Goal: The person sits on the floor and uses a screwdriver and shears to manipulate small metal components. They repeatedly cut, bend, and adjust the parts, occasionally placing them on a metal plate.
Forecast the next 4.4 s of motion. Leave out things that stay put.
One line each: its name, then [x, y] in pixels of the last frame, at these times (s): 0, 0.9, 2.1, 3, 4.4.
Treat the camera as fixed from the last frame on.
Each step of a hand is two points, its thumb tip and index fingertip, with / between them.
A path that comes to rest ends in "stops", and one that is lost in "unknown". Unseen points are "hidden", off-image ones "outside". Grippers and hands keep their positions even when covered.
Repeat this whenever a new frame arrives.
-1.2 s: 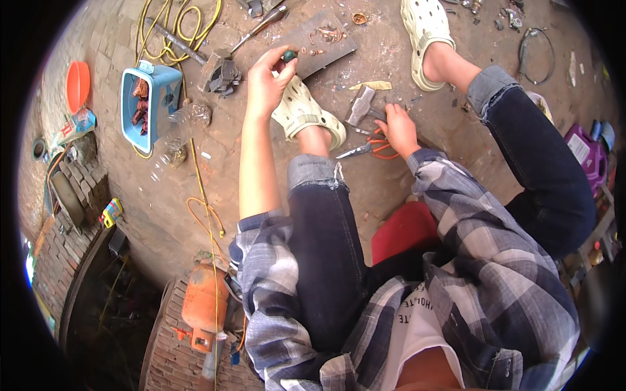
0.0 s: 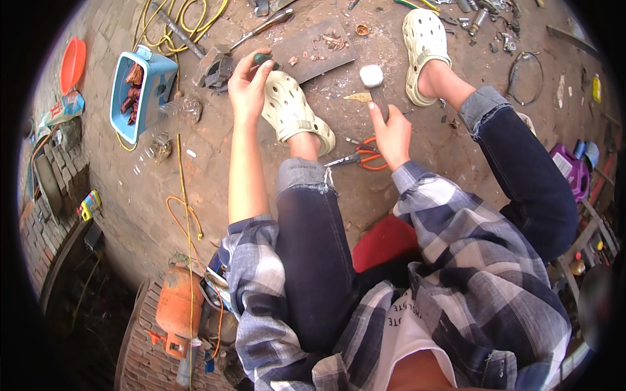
green-handled screwdriver: [263, 61] [219, 103] [257, 106] [258, 140] [337, 149]
steel-headed hammer: [375, 85] [346, 103] stops
small metal component: hidden hidden [288, 98] [284, 133] [250, 121]
left hand: [267, 62]/[263, 52] [223, 100]/[225, 90] [280, 102]/[279, 92] [281, 136]/[272, 130] [245, 128]/[244, 110]
right hand: [371, 105]/[380, 117] [303, 75]/[302, 71] [300, 108]/[296, 92] [283, 155]/[282, 133] [322, 171]/[305, 154]

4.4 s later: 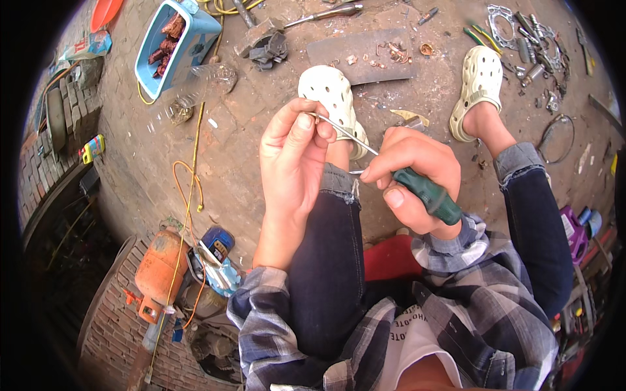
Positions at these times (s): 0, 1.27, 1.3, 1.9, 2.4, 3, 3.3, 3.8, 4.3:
green-handled screwdriver: [406, 179] [400, 138] [401, 137] [398, 144] [397, 148] [394, 129] [396, 126] [378, 102] [358, 94]
small metal component: [313, 114] [353, 131] [352, 131] [355, 136] [361, 140] [357, 119] [356, 118] [354, 87] hidden
left hand: [306, 122]/[309, 100] [351, 145]/[338, 124] [352, 147]/[338, 123] [350, 145]/[339, 131] [351, 142]/[350, 128] [354, 132]/[348, 111] [348, 129]/[341, 108] [330, 110]/[320, 91] [333, 116]/[330, 99]
right hand: [384, 196]/[372, 173] [368, 137]/[372, 124] [368, 138]/[371, 125] [367, 140]/[371, 129] [369, 137]/[376, 128] [370, 122]/[373, 114] [369, 123]/[371, 114] [363, 95]/[364, 84] [359, 85]/[353, 77]

